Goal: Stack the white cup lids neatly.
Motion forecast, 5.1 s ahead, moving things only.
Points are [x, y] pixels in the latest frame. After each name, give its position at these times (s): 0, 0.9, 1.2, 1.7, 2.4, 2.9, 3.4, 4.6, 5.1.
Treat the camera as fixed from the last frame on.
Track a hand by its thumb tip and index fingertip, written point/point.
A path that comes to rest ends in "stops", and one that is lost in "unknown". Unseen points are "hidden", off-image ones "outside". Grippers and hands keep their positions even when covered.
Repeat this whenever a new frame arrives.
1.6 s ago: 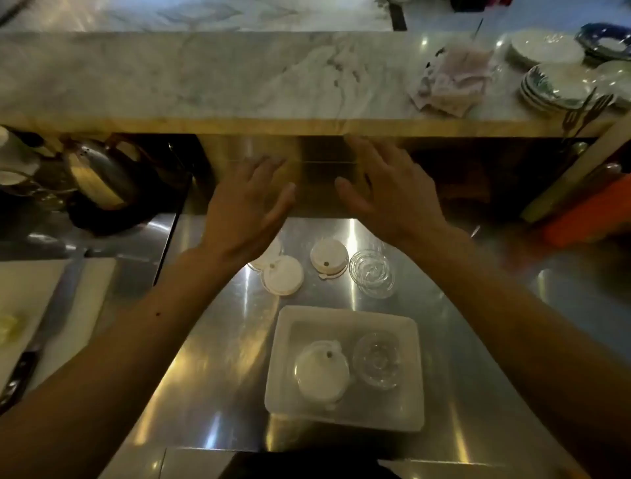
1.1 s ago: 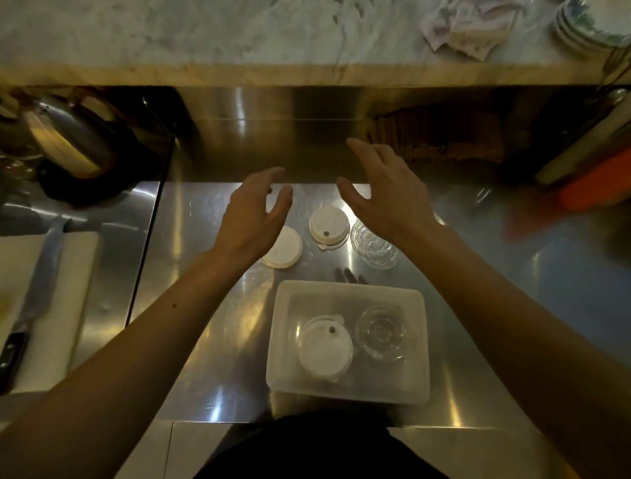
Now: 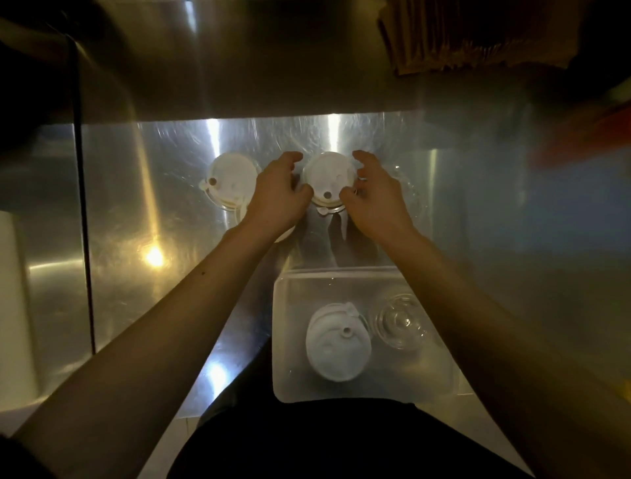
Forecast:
white cup lid: [328, 178] [323, 175] [306, 176] [287, 191] [278, 212] [280, 212] [273, 223] [267, 213] [262, 208]
white cup lid: [281, 232] [281, 232] [281, 232] [281, 232] [281, 232] [244, 222] [244, 222] hidden hidden
left hand: [313, 183]/[301, 154] [310, 177]/[297, 151] [290, 175]/[276, 151] [265, 186]/[265, 160] [261, 182]/[263, 158] [258, 234]/[243, 229] [254, 235]/[241, 235] [251, 226]/[245, 217] [248, 227]/[242, 218]
right hand: [343, 189]/[355, 156] [342, 189]/[352, 158] [332, 191]/[342, 162] [303, 197]/[317, 172] [296, 204]/[300, 187] [297, 212]/[303, 195] [286, 222]/[295, 209] [279, 212]/[282, 197] [276, 214]/[275, 185]

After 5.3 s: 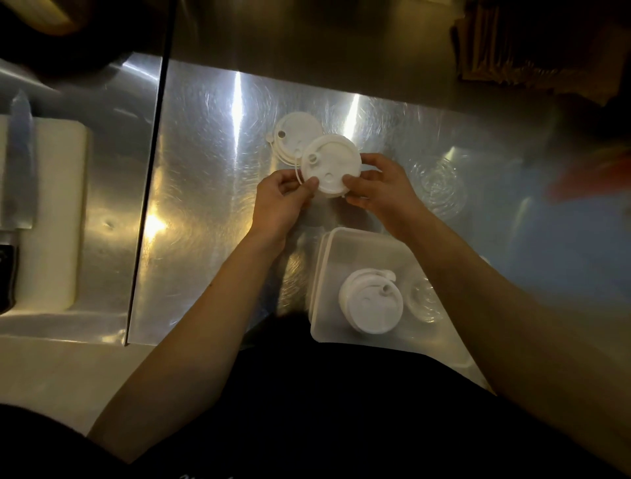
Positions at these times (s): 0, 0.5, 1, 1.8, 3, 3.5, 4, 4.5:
white cup lid: [331, 164] [325, 173] [314, 170] [303, 128] [306, 141] [299, 152] [295, 156] [306, 159]
left hand: [316, 181]/[308, 175] [316, 155]/[311, 146] [297, 156]/[294, 148] [295, 103]/[297, 103] [296, 121]/[296, 112] [282, 147]/[276, 137] [284, 160]/[268, 149] [313, 134]/[304, 121]
right hand: [342, 179]/[350, 161] [345, 173]/[345, 155] [327, 183]/[339, 174] [310, 146]/[316, 151] [318, 156]/[328, 152] [324, 163]/[326, 148] [319, 157]/[321, 142] [356, 152]/[363, 134]

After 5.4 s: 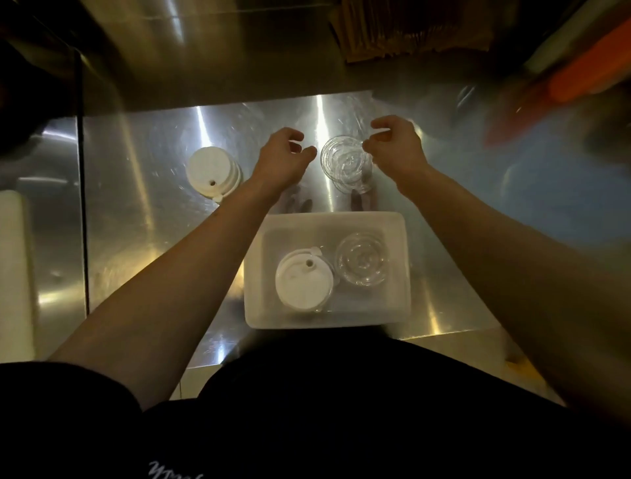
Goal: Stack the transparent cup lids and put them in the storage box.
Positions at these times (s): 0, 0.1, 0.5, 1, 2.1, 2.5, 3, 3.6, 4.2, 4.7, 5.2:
transparent cup lids: [346, 162] [346, 162] [347, 162] [347, 162] [344, 159] [343, 158] [342, 157] [340, 160] [350, 153] [362, 170] [355, 195]
left hand: [314, 146]/[301, 134] [320, 147]/[307, 134] [336, 155]/[322, 133] [336, 161]/[323, 140] [329, 158]/[323, 148] [328, 161]/[325, 149] [325, 159]/[323, 149] [319, 155]/[318, 147] [328, 152]/[323, 143] [338, 166]/[331, 158] [326, 194]/[322, 182]
right hand: [367, 146]/[374, 127] [372, 152]/[379, 133] [374, 166]/[377, 152] [376, 169]/[382, 154] [371, 167]/[369, 163] [371, 164]/[364, 165] [368, 162]/[366, 157] [363, 163]/[363, 153] [378, 160]/[376, 148] [392, 175]/[391, 162] [386, 202]/[386, 189]

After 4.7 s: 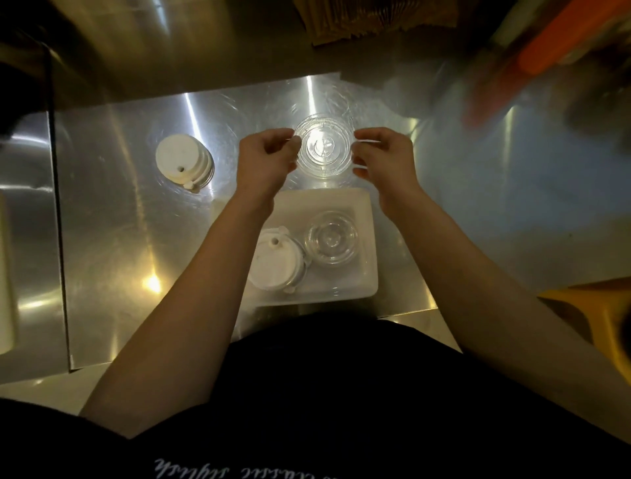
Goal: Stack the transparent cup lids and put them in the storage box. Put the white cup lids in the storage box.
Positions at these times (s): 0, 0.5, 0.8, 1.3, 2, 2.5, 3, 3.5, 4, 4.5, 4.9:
transparent cup lids: [324, 146] [315, 172] [317, 203] [332, 230] [328, 235] [331, 239] [331, 239] [321, 246] stops
left hand: [298, 142]/[293, 136] [286, 170]/[283, 160] [286, 190]/[292, 176] [309, 206]/[318, 194] [307, 216]/[318, 201] [312, 222]/[324, 210] [315, 224]/[322, 206] [307, 215]/[312, 200] [238, 184]/[230, 158] [133, 179]/[121, 160] [137, 167]/[125, 151]
right hand: [354, 150]/[354, 137] [347, 176]/[347, 163] [346, 213]/[348, 201] [366, 246]/[373, 236] [337, 257]/[348, 241] [333, 258]/[349, 245] [333, 260]/[351, 243] [342, 241]/[359, 220] [284, 192]/[293, 159] [186, 164]/[186, 133] [176, 151]/[177, 124]

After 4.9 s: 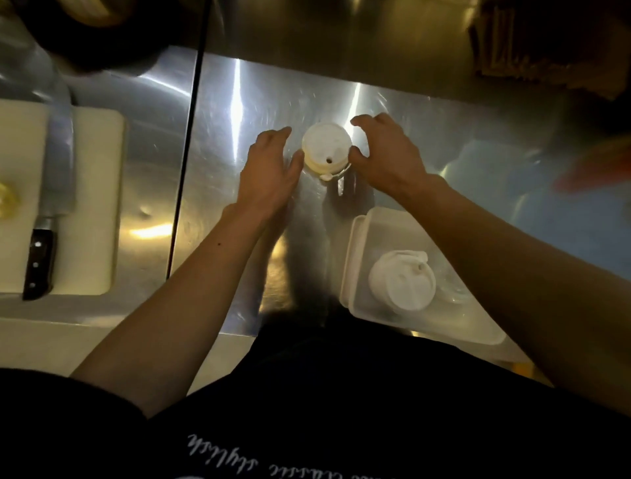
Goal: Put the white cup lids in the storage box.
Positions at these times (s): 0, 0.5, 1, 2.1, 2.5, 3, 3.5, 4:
white cup lid: [326, 145] [327, 144] [325, 146] [352, 147] [411, 200] [424, 268] [423, 277] [415, 281]
left hand: [302, 149]/[287, 126] [317, 149]/[299, 124] [317, 156]/[304, 129] [343, 151]/[325, 121] [404, 207]/[388, 174] [408, 273]/[403, 239] [405, 278]/[405, 248] [399, 279]/[398, 250]
right hand: [349, 146]/[353, 117] [343, 146]/[355, 127] [336, 152]/[351, 142] [374, 145]/[384, 134] [437, 195]/[440, 182] [446, 280]/[449, 263] [442, 290]/[445, 274] [434, 296]/[440, 275]

